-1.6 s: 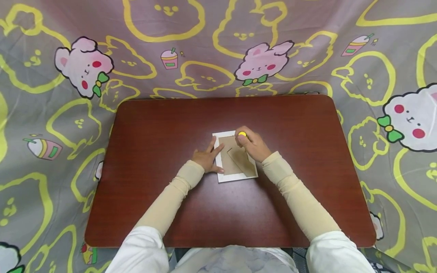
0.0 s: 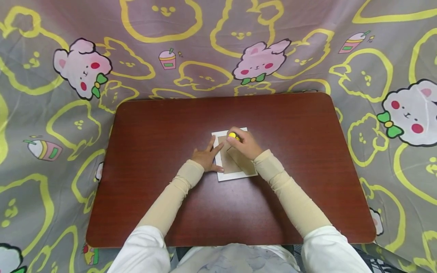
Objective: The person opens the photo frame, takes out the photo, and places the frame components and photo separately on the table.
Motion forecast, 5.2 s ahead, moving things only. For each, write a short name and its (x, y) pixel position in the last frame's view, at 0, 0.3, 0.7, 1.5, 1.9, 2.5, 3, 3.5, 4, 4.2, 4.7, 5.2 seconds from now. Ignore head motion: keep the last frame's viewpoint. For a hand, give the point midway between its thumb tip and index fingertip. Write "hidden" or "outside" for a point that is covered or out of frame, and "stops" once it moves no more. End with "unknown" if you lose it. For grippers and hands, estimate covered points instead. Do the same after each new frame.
black and yellow screwdriver: (234, 137) (239, 135) (249, 133) (263, 131) (278, 142) (289, 155) stops
white picture frame: (234, 154) (234, 154) (234, 154) (234, 154) (234, 154) (234, 154) (233, 154) (233, 151) (229, 146) (227, 145) (227, 140) (223, 134)
brown backing board with stand: (234, 155) (234, 155) (234, 155) (234, 155) (234, 155) (234, 155) (234, 158) (236, 154) (229, 150) (226, 149) (224, 142) hidden
left hand: (223, 157) (223, 157) (223, 157) (223, 157) (223, 157) (224, 158) (222, 158) (234, 154) (249, 160) (243, 157) (234, 152) (223, 145)
right hand: (227, 139) (233, 137) (242, 134) (262, 131) (280, 141) (250, 154) (248, 159) (246, 160) (241, 156) (239, 154) (233, 152) (236, 154)

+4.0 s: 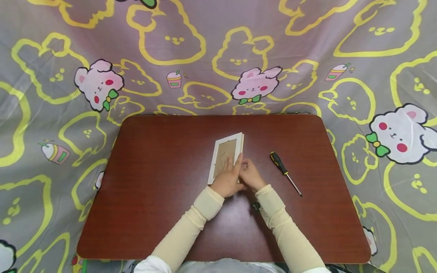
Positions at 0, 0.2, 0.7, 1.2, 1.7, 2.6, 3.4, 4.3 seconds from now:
white picture frame: (226, 158) (224, 157) (224, 151) (221, 145) (232, 150) (232, 162) (236, 171) (228, 161)
clear rectangular pane: hidden hidden hidden hidden (231, 150) (232, 161) (235, 170) (230, 174)
photo of a flower vase: hidden hidden hidden hidden (231, 151) (232, 162) (236, 171) (232, 175)
brown backing board with stand: (225, 157) (223, 156) (221, 150) hidden hidden hidden hidden (223, 196)
left hand: (244, 171) (239, 167) (230, 162) (220, 156) (223, 156) (217, 168) (221, 174) (212, 163)
right hand: (237, 167) (235, 165) (229, 162) (232, 165) (234, 162) (247, 169) (251, 177) (242, 163)

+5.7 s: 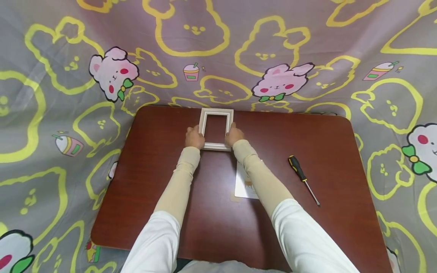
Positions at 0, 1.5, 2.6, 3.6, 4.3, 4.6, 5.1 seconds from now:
clear rectangular pane: (243, 182) (253, 179) (251, 176) (257, 154) (260, 129) stops
left hand: (199, 129) (242, 187) (241, 185) (244, 165) (248, 138) stops
right hand: (229, 129) (262, 190) (259, 188) (264, 166) (267, 139) stops

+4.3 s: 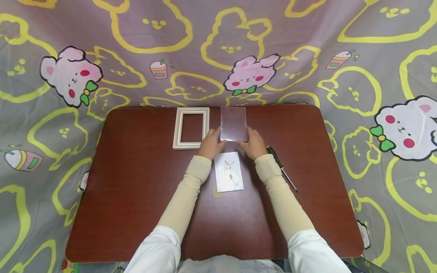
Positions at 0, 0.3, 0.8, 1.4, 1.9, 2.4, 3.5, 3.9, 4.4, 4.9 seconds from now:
photo of a flower vase: (229, 171) (229, 171) (229, 171) (229, 171) (229, 171) (227, 172) (201, 177) (187, 183) stops
brown backing board with stand: (218, 194) (218, 194) (218, 194) (218, 194) (218, 194) (219, 196) (182, 209) (164, 217) (160, 217) (156, 214)
left hand: (223, 133) (224, 132) (226, 135) (224, 140) (218, 154) (215, 177) (189, 181) (174, 185) stops
right hand: (242, 134) (242, 132) (241, 134) (241, 137) (244, 154) (238, 172) (210, 181) (196, 186) stops

